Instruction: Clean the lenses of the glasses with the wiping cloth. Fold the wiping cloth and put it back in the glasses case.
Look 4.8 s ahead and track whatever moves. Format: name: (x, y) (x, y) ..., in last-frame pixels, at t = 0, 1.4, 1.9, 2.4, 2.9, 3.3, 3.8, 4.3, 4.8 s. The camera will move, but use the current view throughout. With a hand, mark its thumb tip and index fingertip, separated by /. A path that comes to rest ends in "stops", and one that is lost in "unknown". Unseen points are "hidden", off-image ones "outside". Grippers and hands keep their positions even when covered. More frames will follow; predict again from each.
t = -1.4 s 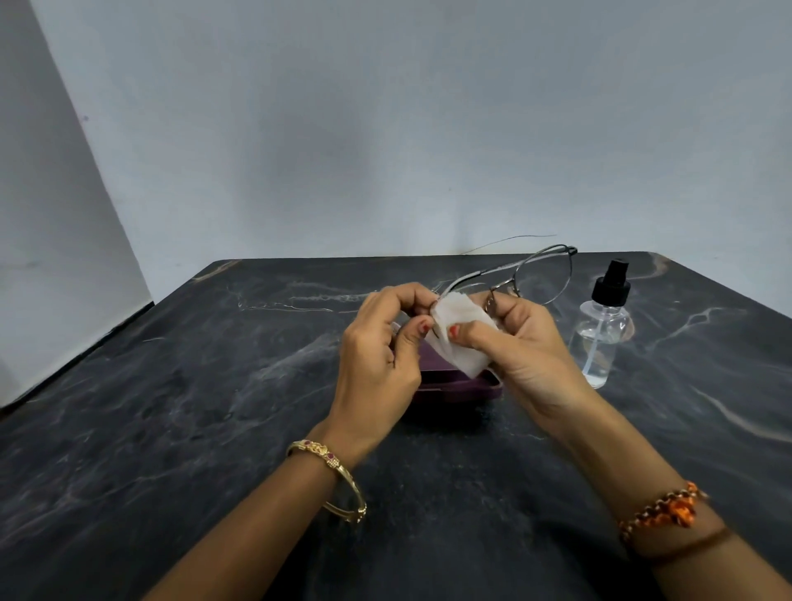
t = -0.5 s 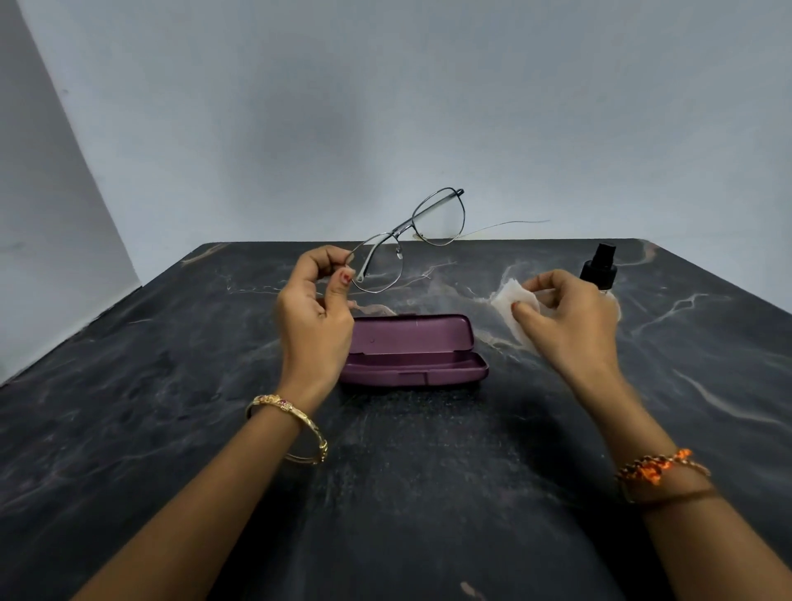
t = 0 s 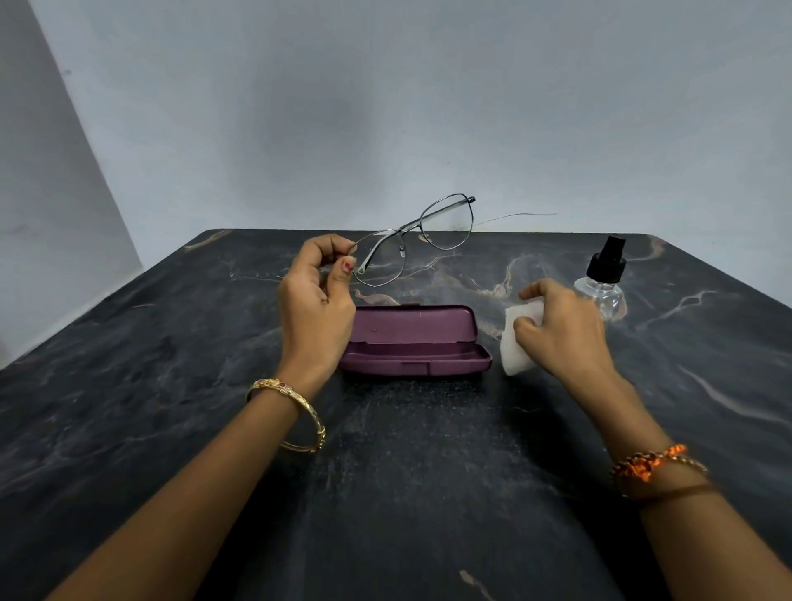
metal-framed eyeglasses: (410, 237) (458, 279) (452, 275) (452, 281) (438, 288) (362, 272) (268, 364) (250, 383) (247, 387)
white wiping cloth: (519, 338) (516, 357) stops
left hand: (346, 256)/(352, 245) (387, 277)/(396, 264) (379, 271)/(394, 257) (384, 269)/(398, 261) (373, 266)/(385, 261) (290, 251)/(284, 244) (211, 357)/(218, 330) (191, 373)/(207, 351) (194, 308)/(204, 305)
right hand: (525, 315)/(522, 288) (529, 250)/(514, 249) (523, 250)/(513, 247) (520, 258)/(512, 255) (503, 268)/(493, 271) (438, 256)/(440, 268) (315, 345)/(317, 346) (297, 375)/(301, 360) (286, 360)/(303, 340)

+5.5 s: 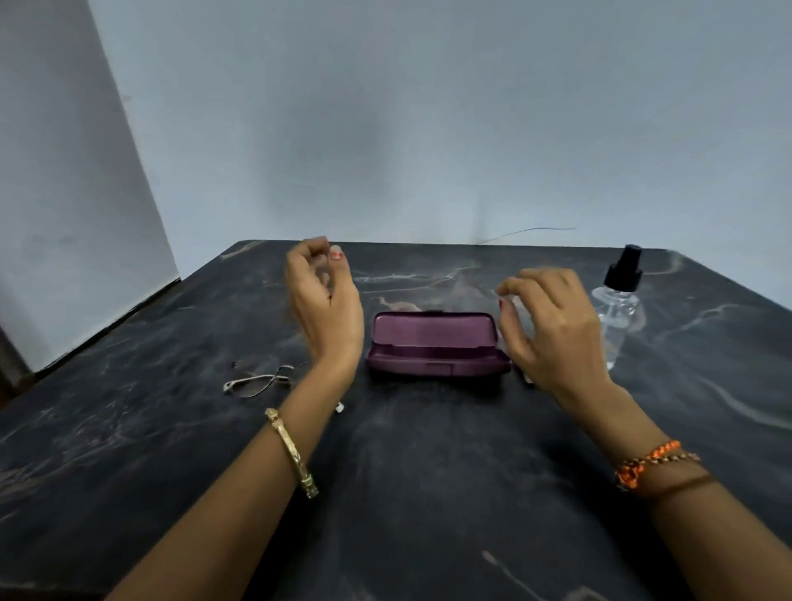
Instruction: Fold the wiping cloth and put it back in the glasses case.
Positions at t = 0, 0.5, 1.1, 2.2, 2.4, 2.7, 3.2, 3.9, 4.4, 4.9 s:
white wiping cloth: (536, 357) (534, 356) (527, 340) (453, 288) (454, 286) (464, 295) (469, 298) (447, 337) (446, 349) (443, 356)
left hand: (333, 249)/(329, 240) (396, 283)/(404, 286) (408, 292)/(415, 293) (449, 294)/(457, 307) (459, 300)/(460, 299) (465, 317)/(464, 310) (445, 302)/(448, 299) (389, 319)/(398, 309) (389, 336)/(397, 332) (388, 351)/(395, 349)
right hand: (510, 298)/(509, 296) (524, 347)/(536, 338) (537, 333)/(553, 346) (465, 313)/(462, 305) (473, 304)/(462, 295) (475, 295)/(460, 296) (491, 289)/(484, 297) (500, 329)/(489, 324) (502, 346)/(489, 343) (502, 356)/(486, 357)

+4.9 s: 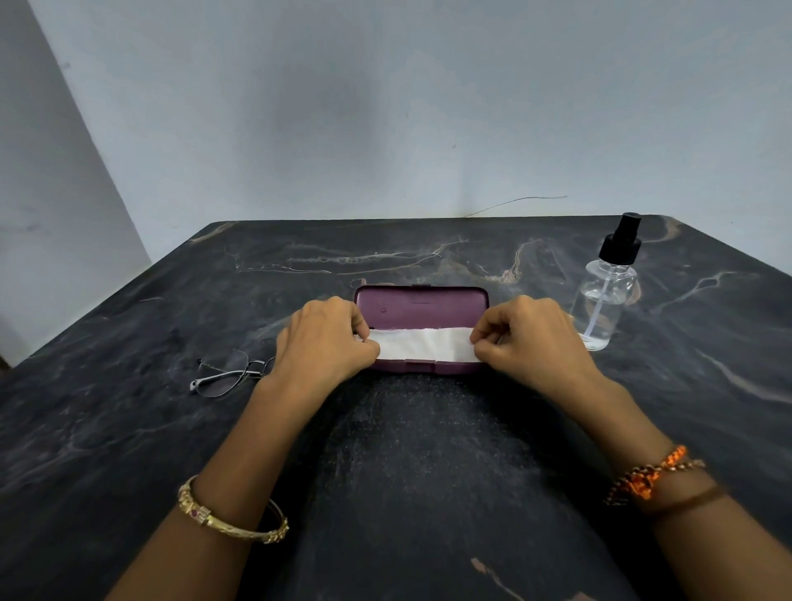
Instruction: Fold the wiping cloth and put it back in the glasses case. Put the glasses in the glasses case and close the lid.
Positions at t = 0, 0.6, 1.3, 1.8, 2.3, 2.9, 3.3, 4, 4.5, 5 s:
metal-framed eyeglasses: (252, 373) (252, 373) (252, 373) (252, 373) (252, 373) (252, 373) (252, 373) (250, 380) (266, 346) (426, 297)
left hand: (363, 341)/(371, 338) (386, 338)/(387, 332) (396, 345)/(408, 337) (390, 336)/(398, 335) (385, 319)/(399, 319) (255, 237)/(273, 221) (192, 330)/(207, 318) (205, 372)/(208, 357) (212, 337)/(218, 326) (359, 301)/(361, 302)
right hand: (486, 341)/(470, 342) (489, 317)/(463, 315) (467, 357)/(446, 343) (453, 362)/(433, 333) (432, 355)/(431, 328) (365, 385)/(362, 336) (332, 389)/(337, 367) (336, 382)/(345, 382) (349, 340)/(344, 336) (490, 280)/(483, 288)

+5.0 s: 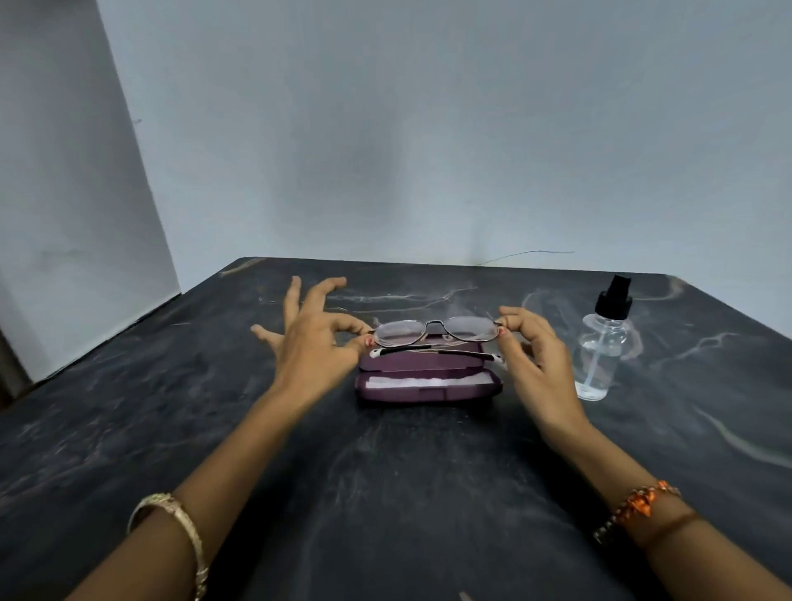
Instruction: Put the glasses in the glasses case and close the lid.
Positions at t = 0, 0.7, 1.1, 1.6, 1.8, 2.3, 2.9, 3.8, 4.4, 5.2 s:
metal-framed eyeglasses: (434, 337) (430, 373) (429, 381) (428, 383) (429, 383) (429, 382) (429, 383) hidden hidden hidden
purple glasses case: (427, 369) (427, 369) (427, 369) (427, 369) (427, 369) (427, 369) (431, 367) (427, 383) stops
left hand: (373, 337)/(375, 339) (372, 373)/(370, 368) (366, 372)/(369, 365) (368, 372)/(361, 343) (371, 372)/(354, 329) (379, 381)/(363, 331) (391, 398)/(357, 313) (390, 399)/(395, 342) (416, 407)/(424, 343) (414, 404)/(426, 345)
right hand: (495, 326)/(487, 333) (486, 366)/(483, 370) (488, 373)/(481, 376) (487, 375)/(483, 374) (488, 377)/(481, 375) (464, 371)/(500, 313) (453, 407)/(492, 305) (447, 407)/(447, 360) (438, 411)/(434, 353) (437, 412)/(424, 351)

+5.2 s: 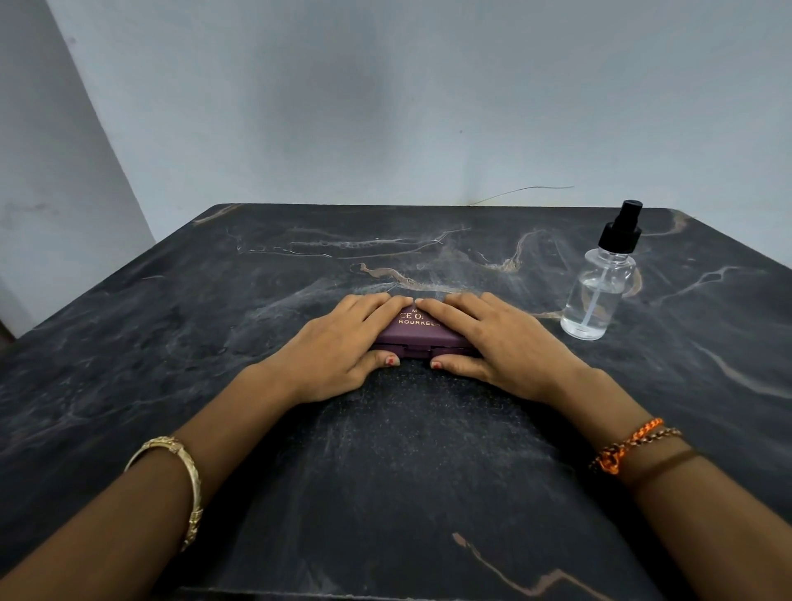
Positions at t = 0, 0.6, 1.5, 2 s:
left hand: (402, 351)/(414, 289) (400, 346)/(412, 291) (389, 317)/(378, 270) (405, 336)/(382, 278)
right hand: (426, 359)/(412, 296) (427, 356)/(412, 297) (434, 324)/(448, 256) (425, 339)/(447, 264)

